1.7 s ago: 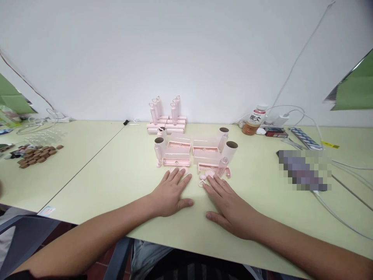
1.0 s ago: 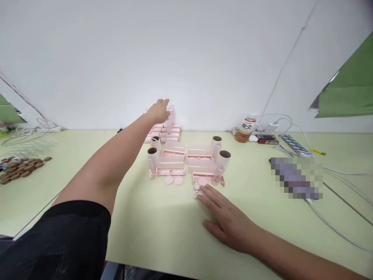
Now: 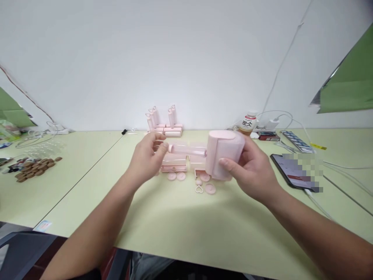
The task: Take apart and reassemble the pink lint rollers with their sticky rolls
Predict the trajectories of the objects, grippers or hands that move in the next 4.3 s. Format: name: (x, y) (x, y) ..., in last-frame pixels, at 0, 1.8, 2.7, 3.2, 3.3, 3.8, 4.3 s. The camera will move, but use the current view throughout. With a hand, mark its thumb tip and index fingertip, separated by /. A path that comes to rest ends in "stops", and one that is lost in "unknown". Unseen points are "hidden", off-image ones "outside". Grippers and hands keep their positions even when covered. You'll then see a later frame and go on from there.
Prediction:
pink lint roller frame: (212, 155) (145, 138) (161, 146) (187, 164) (194, 168) (199, 171) (204, 170)
translucent roller cover: (230, 154) hidden (214, 155) (224, 158) stops
white sticky roll: (229, 156) (142, 127) (163, 135) (195, 156) (204, 162) (209, 163) (215, 162)
clear pink roller handle: (188, 150) (143, 147) (155, 155) (166, 165) (169, 168) (185, 182) (192, 184)
pink heart-shaped handle plug: (165, 147) hidden hidden hidden hidden hidden (181, 193)
left hand: (173, 145)/(171, 143) (154, 144)/(152, 150) (165, 153)/(162, 158) (185, 166)/(186, 171) (194, 173)/(195, 175) (198, 166)/(192, 147) (206, 170)/(191, 148)

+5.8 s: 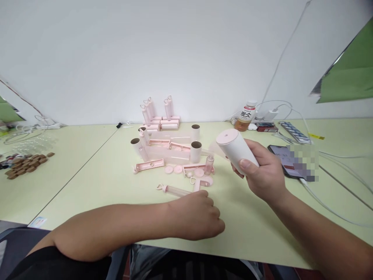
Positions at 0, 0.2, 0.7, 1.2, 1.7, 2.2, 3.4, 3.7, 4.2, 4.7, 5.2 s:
pink lint roller frame: (197, 186) (196, 194) stops
white sticky roll: (238, 152) (231, 159) (219, 171) (215, 175) (208, 170) (207, 170) (200, 154) (227, 166) (175, 139) (190, 150) (233, 148)
round pink end cap: (227, 137) (215, 146) (198, 166) (194, 170) (181, 164) (179, 163) (174, 159) (200, 175) (231, 158) (222, 160) (225, 162)
round pink end cap: hidden hidden hidden hidden hidden hidden (216, 176) (212, 190) (233, 160) (216, 163) (216, 163)
pink heart-shaped handle plug: (161, 187) (164, 180) (164, 180) (164, 180) (164, 180) (164, 180) (164, 180) (164, 180) hidden hidden hidden
left hand: (210, 225)/(207, 226) (216, 224)/(207, 217) (206, 177)/(198, 162) (204, 182)/(194, 168) (196, 164)/(188, 155) (195, 160)/(189, 163) (189, 151)/(184, 155) (211, 167)/(205, 168) (158, 142)/(161, 147) (173, 150)/(173, 154) (196, 169)/(192, 156)
right hand: (237, 159)/(231, 143) (231, 165)/(226, 150) (218, 177)/(213, 168) (216, 180)/(209, 171) (219, 171)/(204, 160) (224, 180)/(204, 159) (220, 184)/(204, 159) (205, 185)/(200, 187) (230, 159)/(234, 166) (225, 164)/(217, 154) (235, 154)/(241, 139)

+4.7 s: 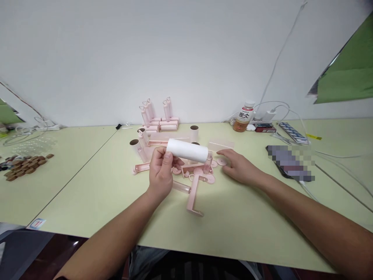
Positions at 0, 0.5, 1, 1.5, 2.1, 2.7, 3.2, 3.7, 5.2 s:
pink lint roller frame: (193, 194) (193, 194) (193, 194) (217, 196) (251, 196) (225, 162) (221, 170) stops
white sticky roll: (187, 151) (230, 148) (235, 150) (229, 148) stops
clear pink roller handle: (181, 187) (182, 188) (183, 189) (198, 189) (190, 178) (201, 180) (212, 181) (224, 192) (236, 172)
left hand: (171, 151)/(171, 155) (194, 169)/(190, 157) (175, 191)/(181, 189) (202, 199)/(200, 190) (201, 183)/(188, 178) (194, 189)/(196, 182) (207, 189)/(210, 176) (217, 200)/(195, 198) (137, 145)/(134, 140)
right hand: (224, 165)/(216, 155) (232, 155)/(238, 140) (231, 151)/(234, 139) (238, 163)/(239, 166) (249, 186)/(234, 182) (231, 164)/(232, 162) (226, 167)/(221, 167) (218, 198)/(209, 192) (220, 151)/(217, 149)

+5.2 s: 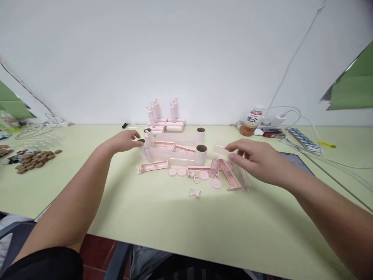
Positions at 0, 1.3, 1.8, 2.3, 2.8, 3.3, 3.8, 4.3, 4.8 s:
white sticky roll: (237, 152) (237, 152) (237, 152) (237, 152) (237, 152) (237, 152) (237, 152) (201, 120) (119, 129)
white sticky roll: (200, 155) (200, 155) (200, 155) (201, 154) (126, 124) (136, 132) stops
white sticky roll: (200, 136) (200, 136) (200, 136) (201, 130) (149, 121) (137, 148) (133, 145) stops
white sticky roll: (142, 148) (142, 143) (141, 141) stops
left hand: (143, 144)/(140, 140) (148, 134)/(149, 128) (151, 129)/(151, 124) (198, 151)/(197, 152) (125, 122)/(123, 121) (135, 137)/(137, 133) (126, 129)/(127, 119) (156, 118)/(156, 100) (124, 132)/(114, 118)
right hand: (229, 155)/(224, 152) (214, 150)/(202, 150) (207, 134)/(201, 131) (204, 126)/(198, 125) (160, 113)/(155, 114) (144, 141)/(139, 146) unknown

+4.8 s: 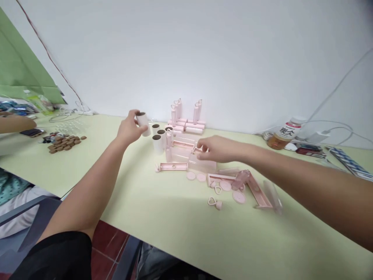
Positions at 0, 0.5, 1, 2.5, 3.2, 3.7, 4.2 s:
translucent roller cover: (251, 160) (251, 160) (251, 160) (251, 160) (251, 160) (245, 151) (245, 151)
white sticky roll: (143, 124) (152, 136) stops
translucent roller cover: (203, 163) (201, 154) (201, 138) (210, 142) (217, 144) stops
translucent roller cover: (181, 156) (181, 156) (181, 151) (187, 139) (191, 141) stops
left hand: (146, 127)/(139, 112) (153, 140)/(148, 127) (181, 153)/(186, 151) (189, 145)/(194, 133) (200, 144)/(206, 126) (182, 166)/(182, 162) (195, 175)/(195, 175)
right hand: (199, 156)/(198, 149) (208, 158)/(201, 147) (205, 141)/(200, 130) (213, 148)/(208, 136) (233, 144)/(231, 132) (242, 148)/(239, 141) (251, 193)/(250, 173)

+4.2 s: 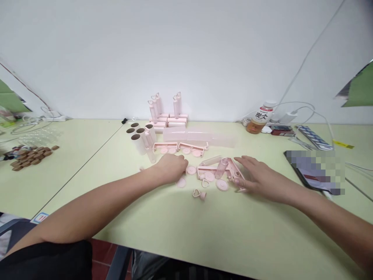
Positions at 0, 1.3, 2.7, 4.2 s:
clear pink roller handle: (221, 169) hidden (171, 137) hidden
left hand: (179, 170)/(180, 170) (147, 155)/(141, 148) (156, 136)/(151, 133) (181, 190)/(171, 158)
right hand: (233, 179)/(232, 160) (187, 154)/(189, 158) (176, 145)/(175, 141) (207, 186)/(210, 164)

